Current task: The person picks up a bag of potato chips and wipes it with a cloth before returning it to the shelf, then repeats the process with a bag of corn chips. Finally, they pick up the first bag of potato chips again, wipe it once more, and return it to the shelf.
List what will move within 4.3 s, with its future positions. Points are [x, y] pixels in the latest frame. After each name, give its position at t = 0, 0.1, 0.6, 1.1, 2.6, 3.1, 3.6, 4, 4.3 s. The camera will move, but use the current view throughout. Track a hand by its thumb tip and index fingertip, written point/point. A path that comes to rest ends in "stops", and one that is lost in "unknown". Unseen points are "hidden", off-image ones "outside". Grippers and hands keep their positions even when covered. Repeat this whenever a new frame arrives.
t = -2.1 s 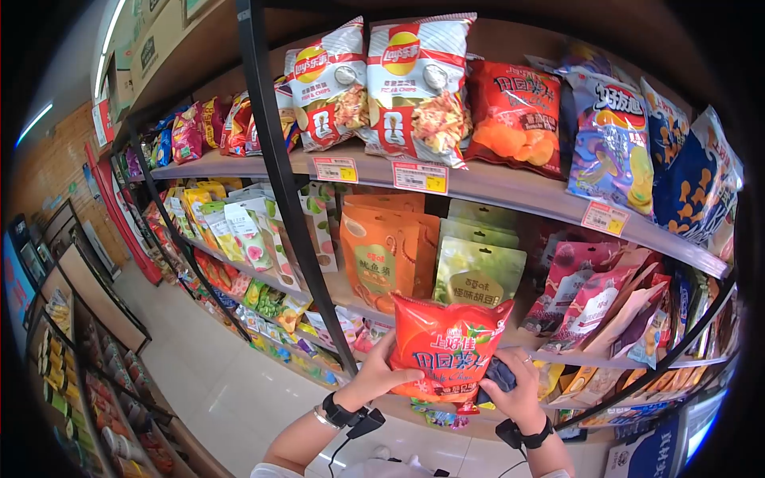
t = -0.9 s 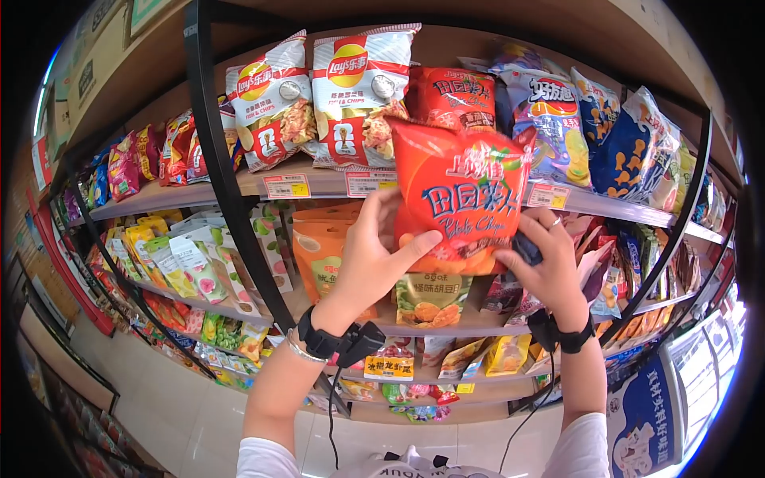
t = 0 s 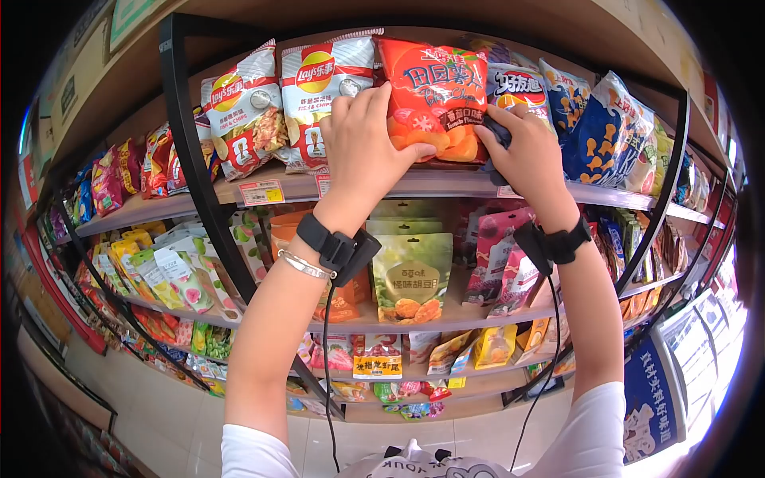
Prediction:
light blue and purple chip bag: [521, 98] [521, 98] [521, 98] [521, 98] [520, 115] [520, 111] [527, 113] [529, 105] [533, 102]
dark blue-gray cloth: [497, 139] [493, 141] [482, 144] [473, 148] [558, 192] [561, 193] [557, 192] [558, 191] [562, 188]
left hand: [430, 151]/[386, 88] [429, 149]/[386, 91] [419, 154]/[380, 111] [354, 123]/[330, 84] [535, 185]/[527, 135] [535, 153]/[498, 111] [538, 148]/[506, 108] [539, 149]/[516, 109] [542, 149]/[523, 103]
right hand: [482, 129]/[492, 110] [479, 128]/[488, 110] [467, 138]/[476, 126] [460, 143]/[469, 134] [550, 155]/[560, 141] [552, 156]/[554, 145] [555, 162]/[557, 148] [561, 159]/[562, 147] [567, 157]/[567, 144]

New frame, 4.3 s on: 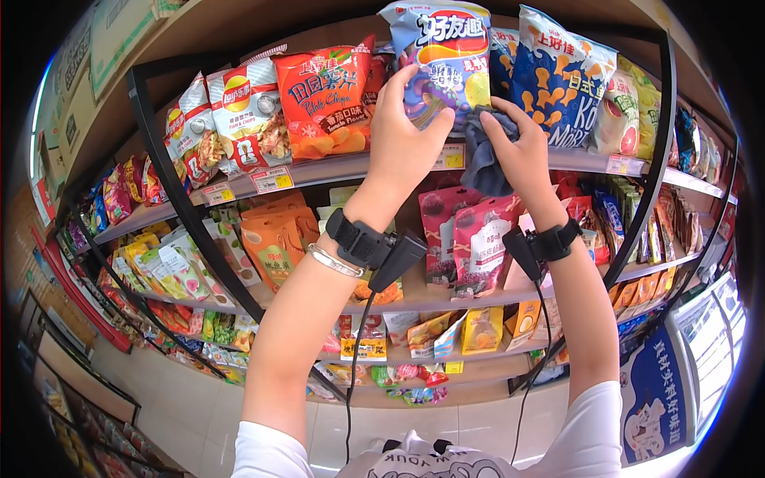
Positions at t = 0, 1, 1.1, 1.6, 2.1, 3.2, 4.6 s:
light blue and purple chip bag: [441, 66] [424, 171] [416, 215] [382, 336] [376, 349] [383, 344] [378, 354]
dark blue-gray cloth: [486, 153] [466, 283] [454, 315] [413, 394] [410, 363] [369, 366] [386, 344]
left hand: [442, 112]/[411, 69] [417, 250]/[384, 192] [414, 294]/[383, 231] [381, 376]/[376, 349] [370, 382]/[370, 361] [374, 384]/[376, 362] [379, 386]/[383, 365]
right hand: [483, 117]/[490, 102] [472, 263]/[478, 229] [460, 298]/[463, 267] [410, 392]/[412, 370] [412, 358]/[417, 341] [373, 376]/[361, 356] [386, 350]/[382, 328]

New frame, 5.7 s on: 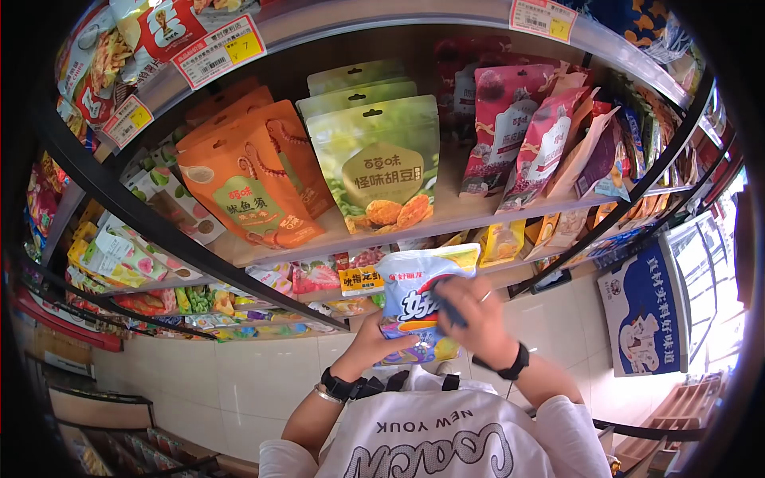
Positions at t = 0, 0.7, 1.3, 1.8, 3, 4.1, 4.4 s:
light blue and purple chip bag: [421, 304] [421, 304] [417, 302] [433, 308] [426, 291] [403, 279] [404, 280]
dark blue-gray cloth: [448, 304] [467, 296] [451, 349] [460, 297] [432, 344] stops
left hand: [416, 341]/[414, 313] [410, 341]/[410, 310] [405, 336]/[403, 305] [431, 344]/[425, 313] [419, 330]/[409, 303] [410, 317]/[399, 293] [410, 315]/[399, 291]
right hand: [445, 311]/[440, 288] [462, 303]/[459, 281] [456, 354]/[446, 346] [459, 314]/[448, 292] [438, 344]/[426, 328] [434, 362]/[416, 353] [433, 366]/[418, 358]

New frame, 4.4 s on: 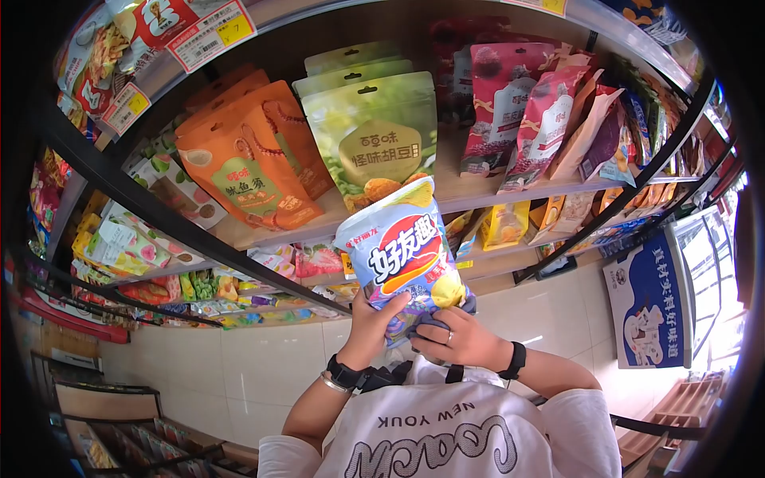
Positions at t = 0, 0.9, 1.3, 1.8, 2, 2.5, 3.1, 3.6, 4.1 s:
light blue and purple chip bag: [403, 259] [409, 260] [414, 263] [425, 266] [421, 277] [422, 278] [419, 286] [420, 289] [427, 276]
dark blue-gray cloth: [435, 323] [436, 323] [439, 300] [424, 320] [438, 298] [434, 309] [466, 290] [476, 289] [430, 308]
left hand: [408, 296]/[398, 272] [401, 289]/[403, 277] [410, 295]/[410, 284] [414, 301]/[412, 289] [416, 306]/[415, 294] [416, 311]/[414, 299] [412, 315]/[409, 292] [414, 307]/[410, 289] [427, 312]/[421, 295]
right hand: [432, 349]/[417, 340] [437, 331]/[421, 315] [442, 303]/[431, 280] [434, 323]/[418, 302] [439, 310]/[429, 286] [438, 310]/[426, 294] [455, 293]/[458, 270] [463, 292]/[463, 271] [433, 321]/[420, 300]

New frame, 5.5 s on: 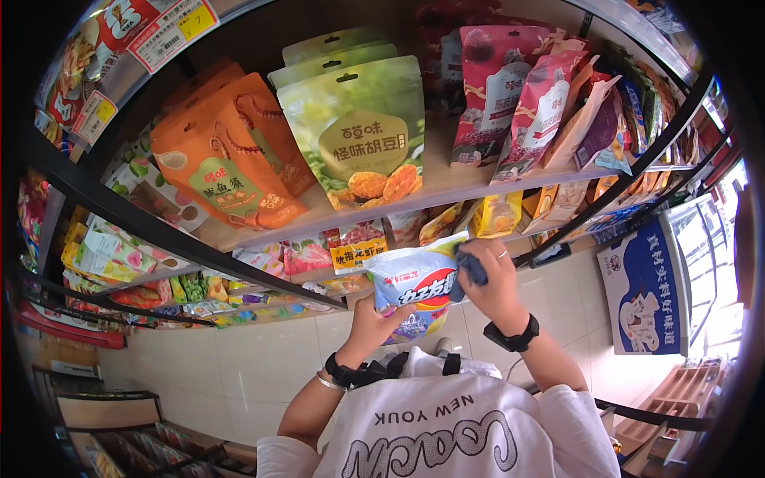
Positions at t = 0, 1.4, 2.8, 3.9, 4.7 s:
light blue and purple chip bag: [416, 288] [396, 281] [410, 299] [407, 270] [400, 290]
dark blue-gray cloth: [472, 268] [448, 315] [454, 304] [419, 322] [445, 304]
left hand: [412, 307]/[405, 294] [394, 302]/[391, 283] [395, 314]/[392, 285] [390, 291]/[390, 271] [407, 305]/[395, 280]
right hand: [460, 272]/[462, 251] [447, 322]/[440, 306] [440, 308]/[437, 286] [412, 330]/[404, 308] [436, 304]/[435, 285]

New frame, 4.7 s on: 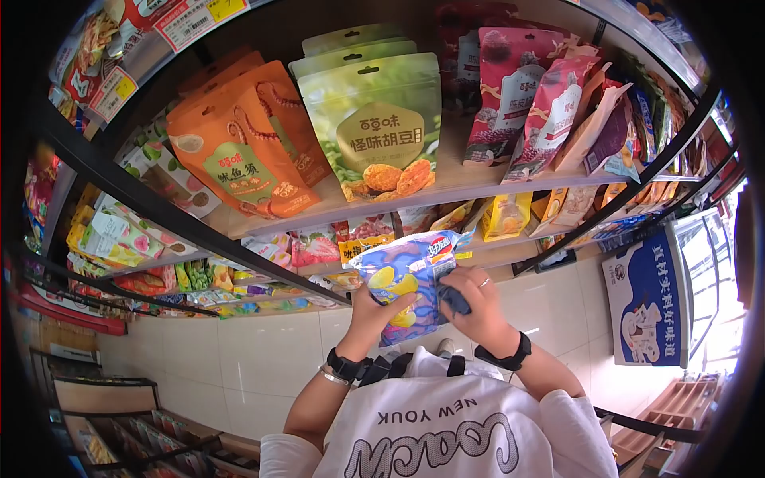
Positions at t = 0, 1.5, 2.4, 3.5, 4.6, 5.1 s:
light blue and purple chip bag: [409, 284] [413, 286] [431, 311] [430, 289] [423, 286] [404, 271]
dark blue-gray cloth: [453, 299] [447, 296] [423, 286] [477, 274] [463, 299] [455, 325]
left hand: [415, 299]/[405, 274] [426, 315]/[405, 271] [434, 312]/[426, 285] [433, 304]/[421, 276] [424, 300]/[420, 275] [405, 284]/[400, 264]
right hand: [444, 299]/[444, 280] [438, 296]/[442, 277] [432, 296]/[416, 269] [472, 274]/[474, 251] [459, 306]/[453, 291] [454, 335]/[441, 325]

